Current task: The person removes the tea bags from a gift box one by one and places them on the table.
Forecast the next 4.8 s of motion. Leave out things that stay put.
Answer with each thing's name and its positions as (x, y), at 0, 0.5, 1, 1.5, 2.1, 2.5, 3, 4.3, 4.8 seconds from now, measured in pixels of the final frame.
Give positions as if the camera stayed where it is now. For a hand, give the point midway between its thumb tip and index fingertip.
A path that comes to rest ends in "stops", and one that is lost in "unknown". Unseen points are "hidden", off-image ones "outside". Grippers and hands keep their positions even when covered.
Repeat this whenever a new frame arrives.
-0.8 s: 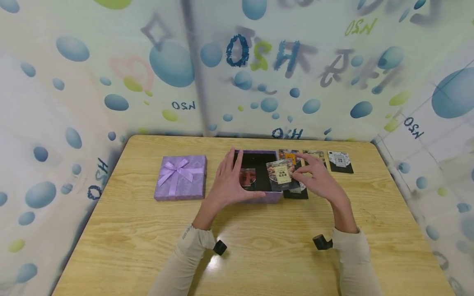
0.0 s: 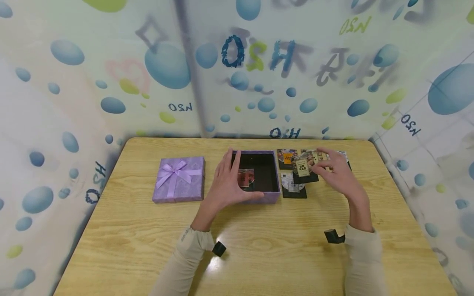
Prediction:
black tea bag with pale yellow label: (304, 169) (319, 177) (321, 183) (321, 185) stops
right hand: (308, 169) (322, 175) (330, 187) (331, 189) (330, 184) (294, 165) (255, 167) (246, 182) (241, 181)

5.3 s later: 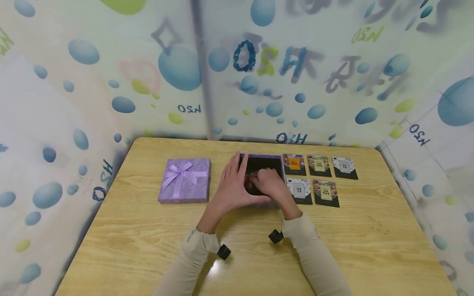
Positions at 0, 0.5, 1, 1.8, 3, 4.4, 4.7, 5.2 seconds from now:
black tea bag with red label: (251, 181) (251, 180) (251, 179) (253, 173) (268, 169) (356, 187) (356, 192) (356, 194)
right hand: (250, 183) (249, 181) (248, 182) (249, 174) (273, 168) (362, 186) (365, 193) (367, 198)

